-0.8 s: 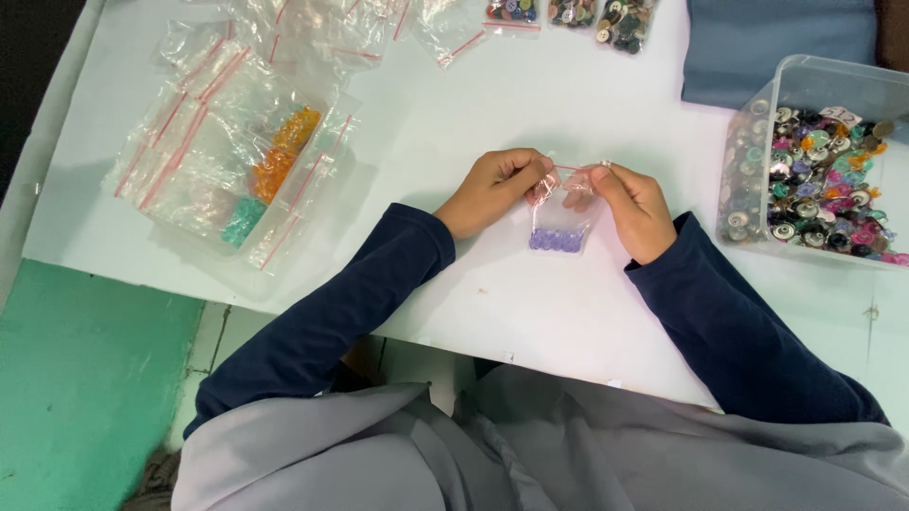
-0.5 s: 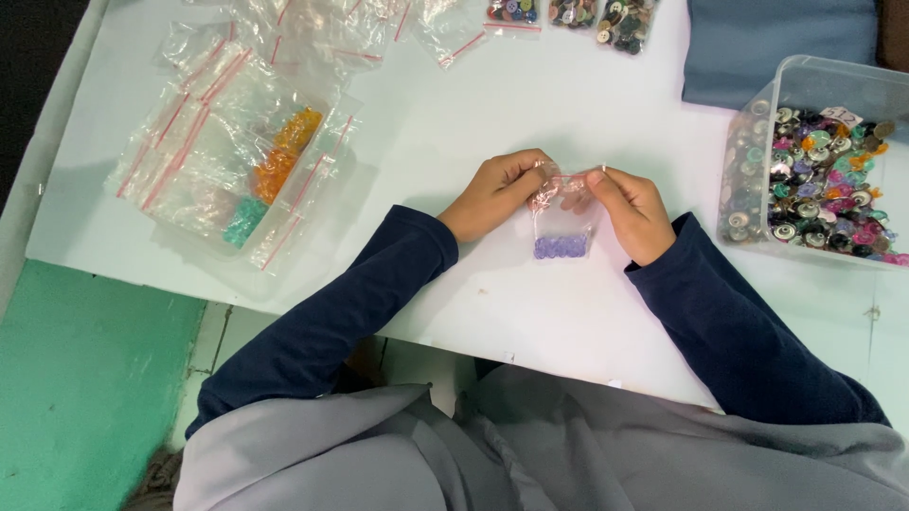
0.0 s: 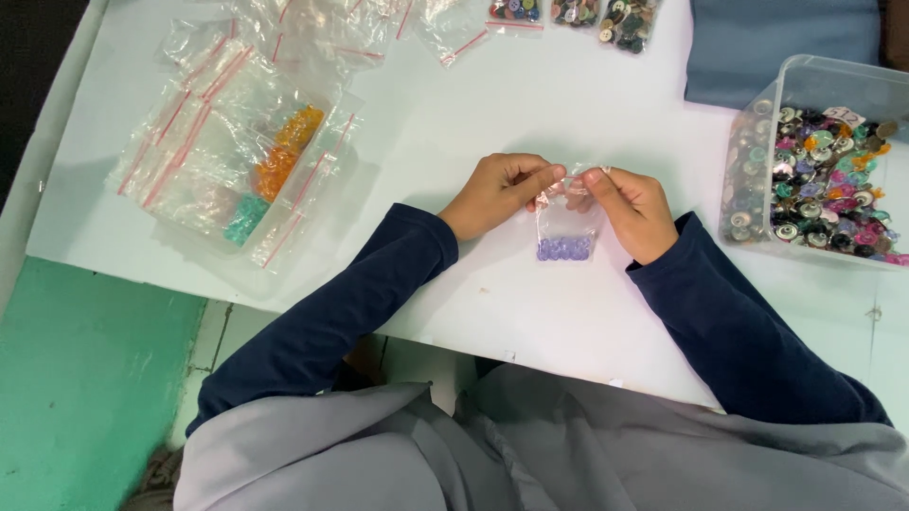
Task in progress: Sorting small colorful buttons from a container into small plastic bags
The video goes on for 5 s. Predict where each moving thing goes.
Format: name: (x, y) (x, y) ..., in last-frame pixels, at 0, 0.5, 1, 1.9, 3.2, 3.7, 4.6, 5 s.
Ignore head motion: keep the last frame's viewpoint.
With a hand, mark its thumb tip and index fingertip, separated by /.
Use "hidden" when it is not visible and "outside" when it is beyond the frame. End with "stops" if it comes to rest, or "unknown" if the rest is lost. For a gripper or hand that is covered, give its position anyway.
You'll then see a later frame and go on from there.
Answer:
small zip bag of purple buttons: (565, 221) (569, 226) (571, 215) (555, 192) (231, 172) (214, 208) (245, 207) (216, 205)
left hand: (558, 172)/(560, 191) (563, 184)/(563, 192) (556, 167)/(555, 180) (524, 176)/(531, 185) (214, 189)/(137, 136) (193, 217)/(128, 180) (241, 237)/(227, 230) (387, 245)/(374, 231)
right hand: (587, 171)/(567, 191) (573, 182)/(569, 202) (597, 163)/(572, 185) (542, 214)/(547, 197) (243, 170)/(228, 131) (228, 205)/(207, 172) (257, 167)/(236, 178) (361, 189)/(351, 184)

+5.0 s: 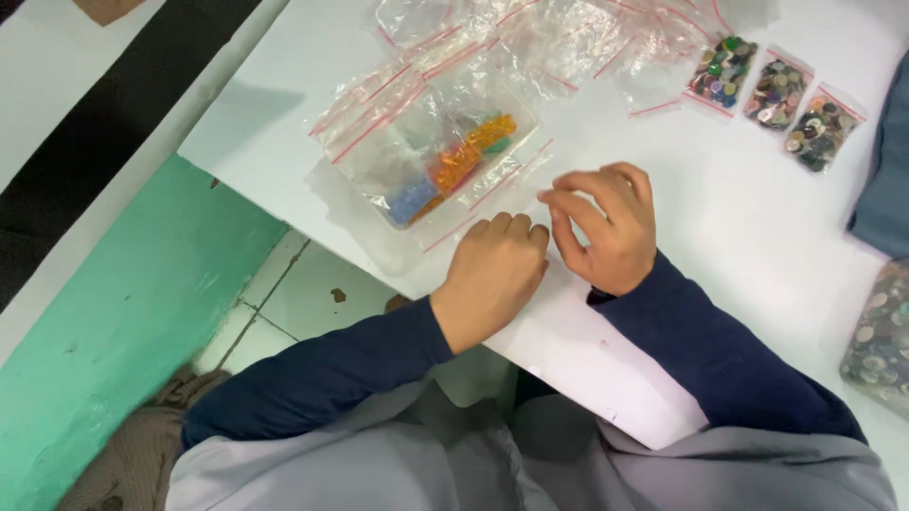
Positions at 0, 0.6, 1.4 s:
left hand: (533, 263)/(530, 246) (664, 294)/(676, 272) (880, 361)/outside
right hand: (552, 208)/(544, 200) (672, 310)/(677, 293) (872, 366)/outside

